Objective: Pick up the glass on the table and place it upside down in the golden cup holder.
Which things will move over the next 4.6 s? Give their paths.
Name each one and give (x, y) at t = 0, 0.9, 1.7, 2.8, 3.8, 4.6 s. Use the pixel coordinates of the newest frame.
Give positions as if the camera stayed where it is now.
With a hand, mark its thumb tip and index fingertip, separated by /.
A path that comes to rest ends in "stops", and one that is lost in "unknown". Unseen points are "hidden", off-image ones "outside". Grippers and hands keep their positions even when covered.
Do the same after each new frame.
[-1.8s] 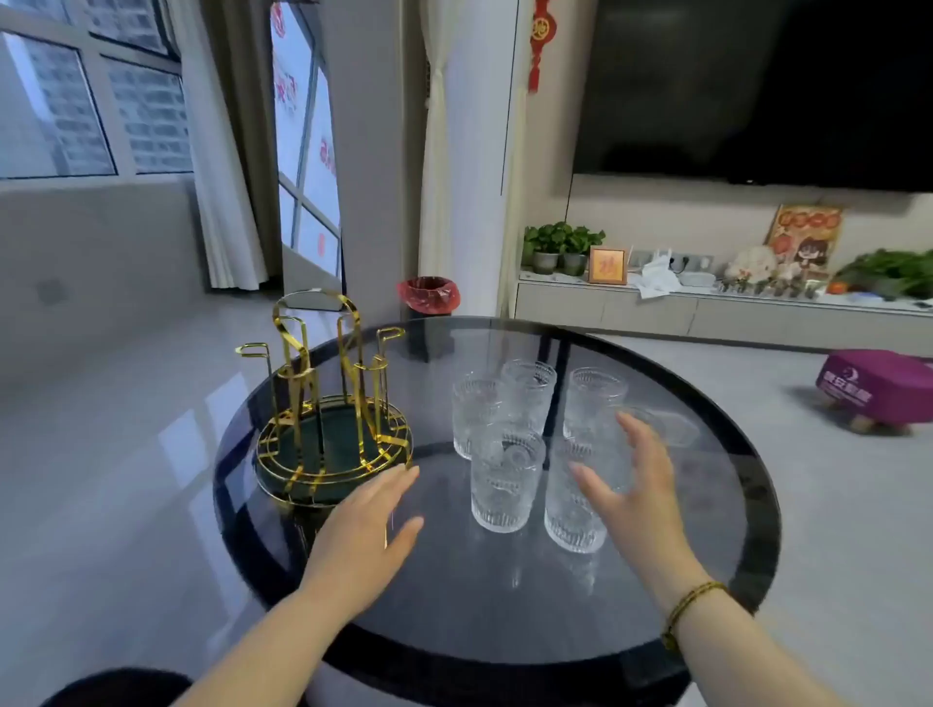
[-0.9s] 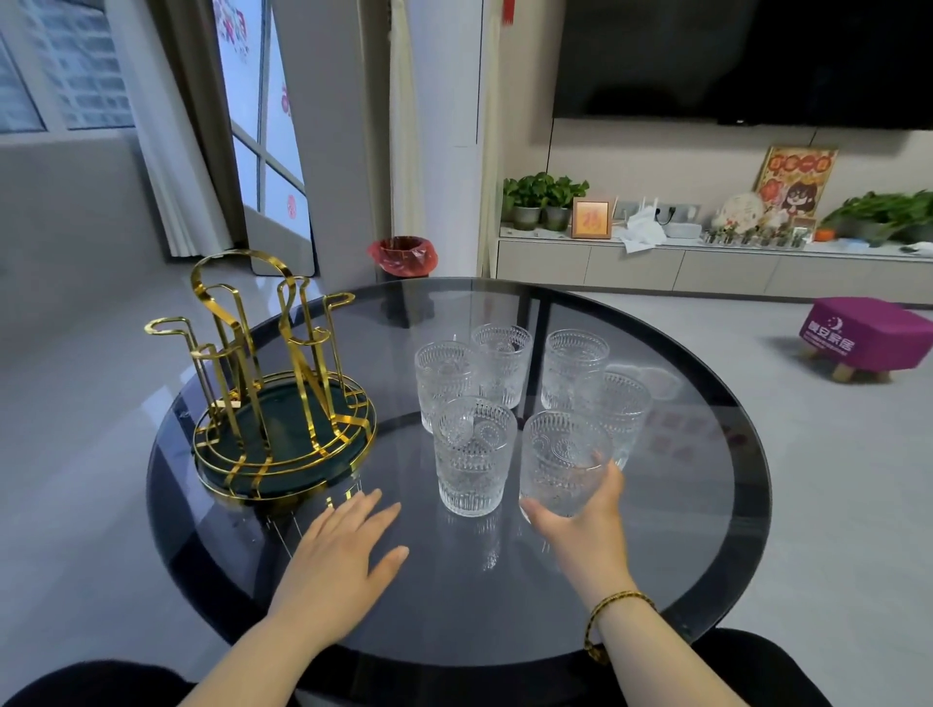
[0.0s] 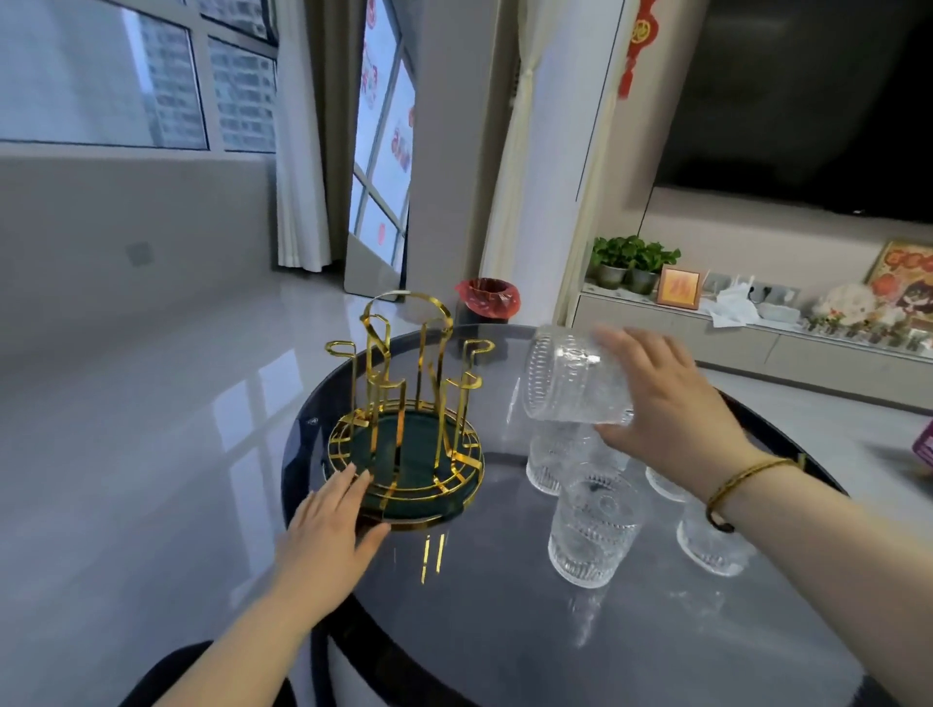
clear ribbed glass: (576, 376) (447, 407) (450, 424) (460, 417) stops
left hand: (389, 508)/(365, 451) (379, 507)/(357, 453) (381, 509)/(357, 452) (381, 508)/(357, 451) (438, 535)/(421, 466) (438, 538)/(421, 471)
right hand: (590, 423)/(589, 323) (466, 376)/(416, 362) (465, 398)/(404, 384) (443, 406)/(481, 351) (569, 505)/(652, 442) (547, 545)/(610, 523)

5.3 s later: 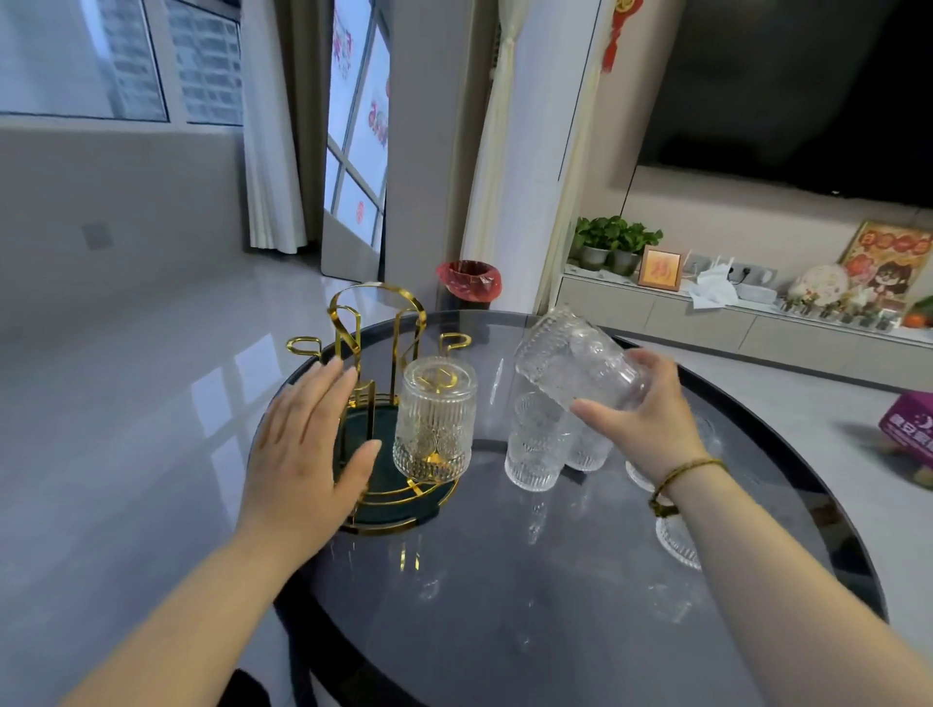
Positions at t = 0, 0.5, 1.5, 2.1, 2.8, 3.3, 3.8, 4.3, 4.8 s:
clear ribbed glass: (580, 364) (507, 309) (446, 354) (448, 352) (454, 363) stops
clear ribbed glass: (682, 532) (682, 532) (682, 532) (682, 532) (682, 532) (682, 532) (707, 503) (701, 471) (601, 323)
left hand: (372, 434)/(348, 370) (393, 407)/(380, 367) (372, 394)/(377, 372) (375, 411)/(377, 372) (529, 559)/(527, 523) (538, 565)/(537, 516) (537, 565)/(536, 518) (518, 556)/(527, 514) (400, 403)/(382, 356)
right hand: (567, 400)/(616, 347) (505, 316)/(539, 249) (452, 361)/(430, 317) (453, 360)/(435, 309) (612, 434)/(625, 390) (666, 525)/(769, 493) (658, 522)/(735, 520) (664, 508)/(717, 467) (593, 353)/(640, 304)

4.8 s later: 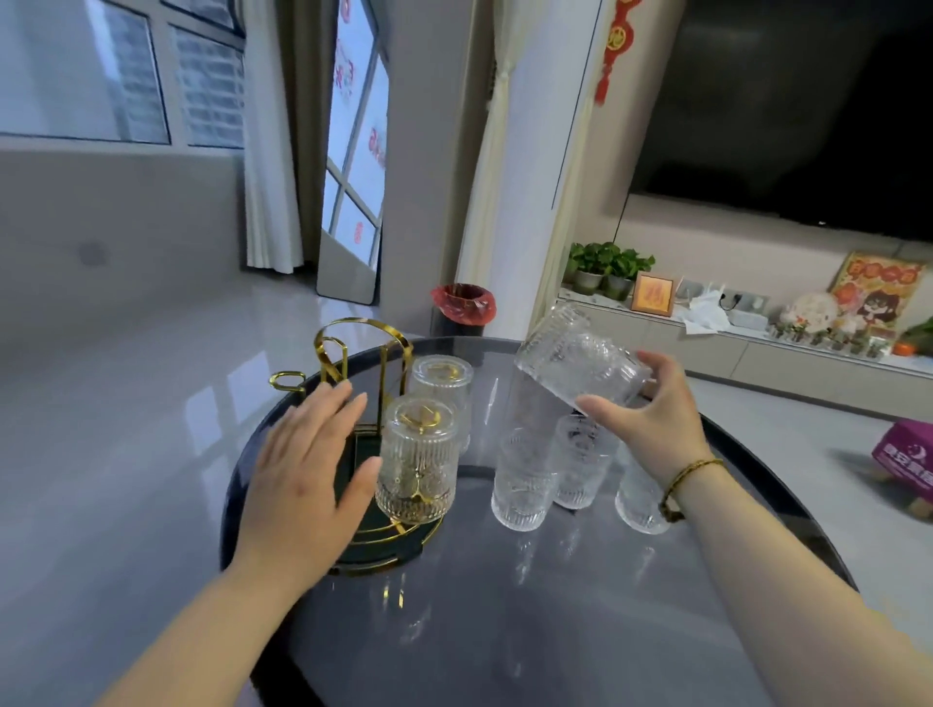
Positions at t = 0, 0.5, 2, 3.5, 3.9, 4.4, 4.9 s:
clear ribbed glass: (583, 366) (455, 298) (388, 370) stops
clear ribbed glass: (646, 493) (646, 493) (646, 493) (646, 493) (646, 493) (665, 476) (685, 397)
left hand: (375, 450)/(361, 397) (363, 428)/(355, 416) (360, 445)/(363, 414) (526, 577)/(520, 522) (525, 576)/(514, 525) (523, 571)/(513, 523) (476, 565)/(483, 513)
right hand: (575, 395)/(623, 345) (448, 301)/(494, 253) (369, 369)/(387, 327) (668, 501)/(710, 471) (620, 505)/(700, 485) (626, 494)/(679, 483) (654, 419)/(716, 379)

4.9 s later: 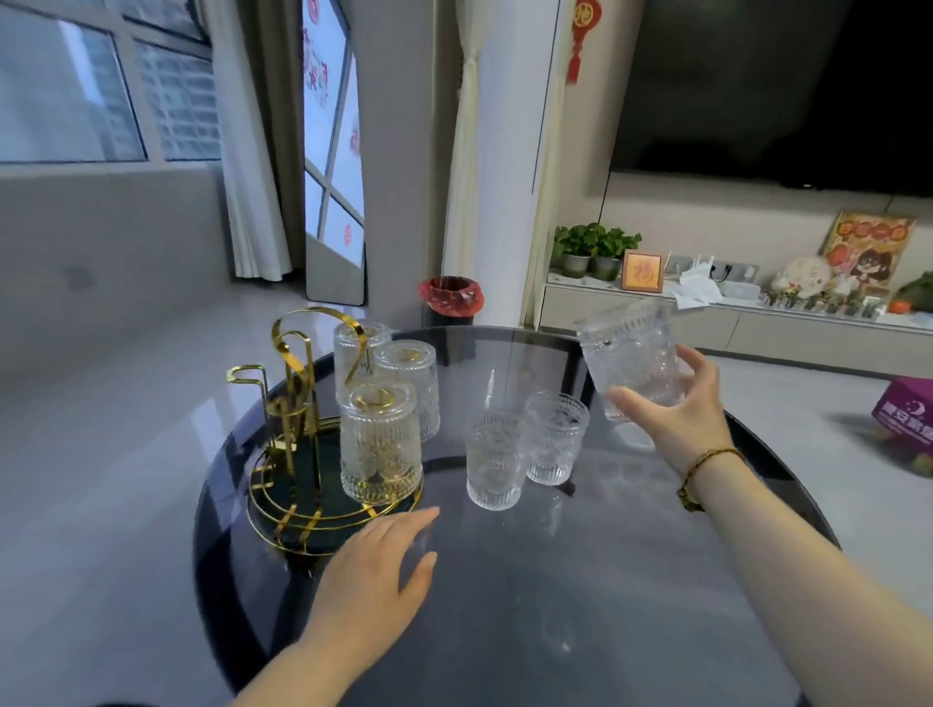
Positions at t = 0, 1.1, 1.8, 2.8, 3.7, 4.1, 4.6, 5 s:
clear ribbed glass: (631, 360) (304, 279) (279, 351) (276, 368) (288, 372) stops
left hand: (437, 545)/(442, 493) (284, 436)/(298, 377) (273, 442)/(297, 400) (273, 444)/(294, 388) (430, 643)/(443, 582) (439, 575)/(429, 519) stops
right hand: (605, 385)/(669, 340) (297, 279)/(320, 220) (271, 353)/(262, 308) (284, 363)/(269, 308) (509, 393)/(521, 358) (551, 468)/(597, 441) (519, 455)/(569, 427) (545, 460)/(587, 430)

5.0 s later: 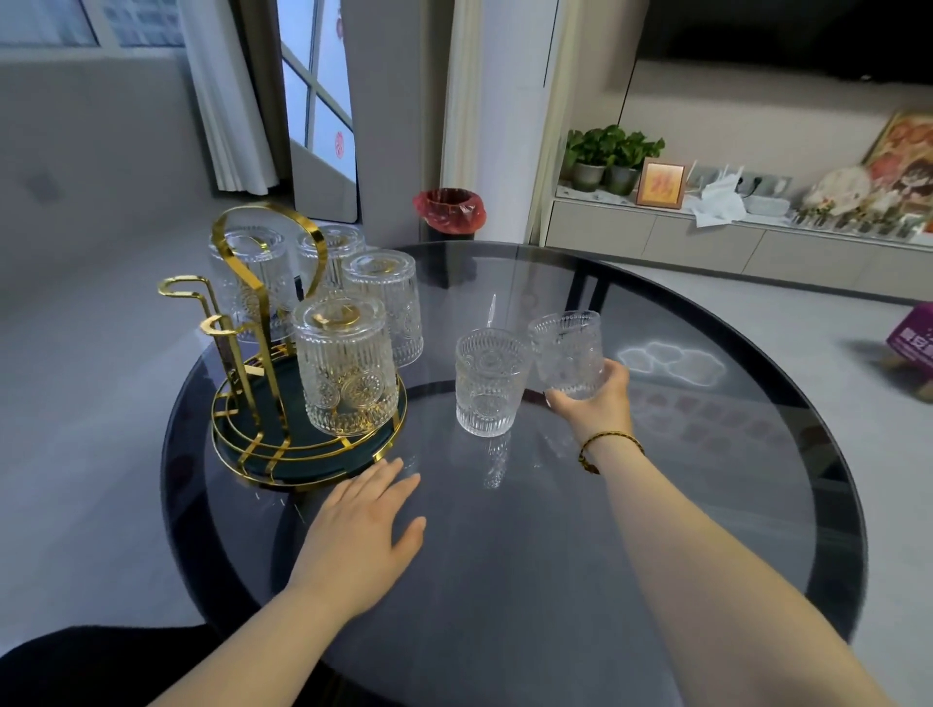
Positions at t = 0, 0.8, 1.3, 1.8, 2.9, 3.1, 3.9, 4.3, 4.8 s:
clear ribbed glass: (567, 354) (408, 215) (173, 218) (167, 300) (194, 331) stops
clear ribbed glass: (490, 382) (490, 382) (490, 382) (490, 382) (490, 382) (490, 382) (490, 382) (489, 380) (501, 338)
left hand: (426, 502)/(421, 452) (295, 502)/(274, 435) (277, 497)/(259, 431) (282, 537)/(266, 465) (283, 544)/(263, 469) (313, 572)/(301, 496) (405, 539)/(406, 480) (406, 538)/(410, 481) (384, 538)/(385, 484)
right hand: (545, 386)/(594, 354) (422, 277)/(462, 160) (176, 243)/(178, 112) (145, 309)/(121, 211) (148, 322)/(133, 233) (203, 292)/(191, 217) (458, 423)/(528, 371) (458, 417)/(509, 380) (496, 391)/(541, 328)

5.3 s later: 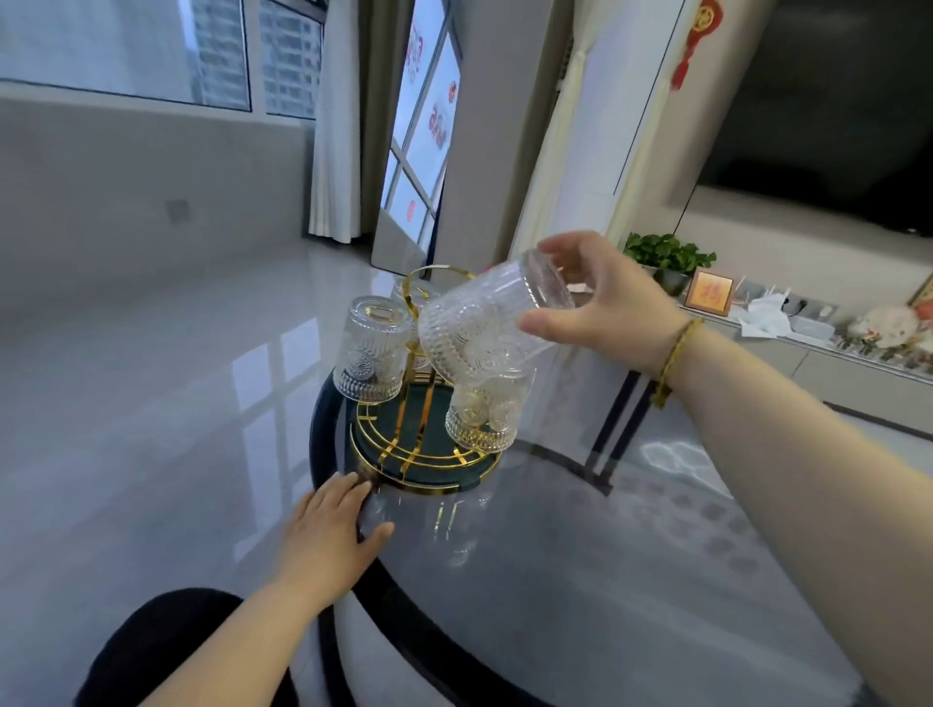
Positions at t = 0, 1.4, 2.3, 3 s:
clear ribbed glass: (493, 319) (407, 390) stops
left hand: (393, 507)/(370, 459) (373, 506)/(366, 463) stops
right hand: (510, 323)/(529, 247) (390, 372)/(395, 325) (399, 294)/(404, 320) (358, 318)/(386, 283)

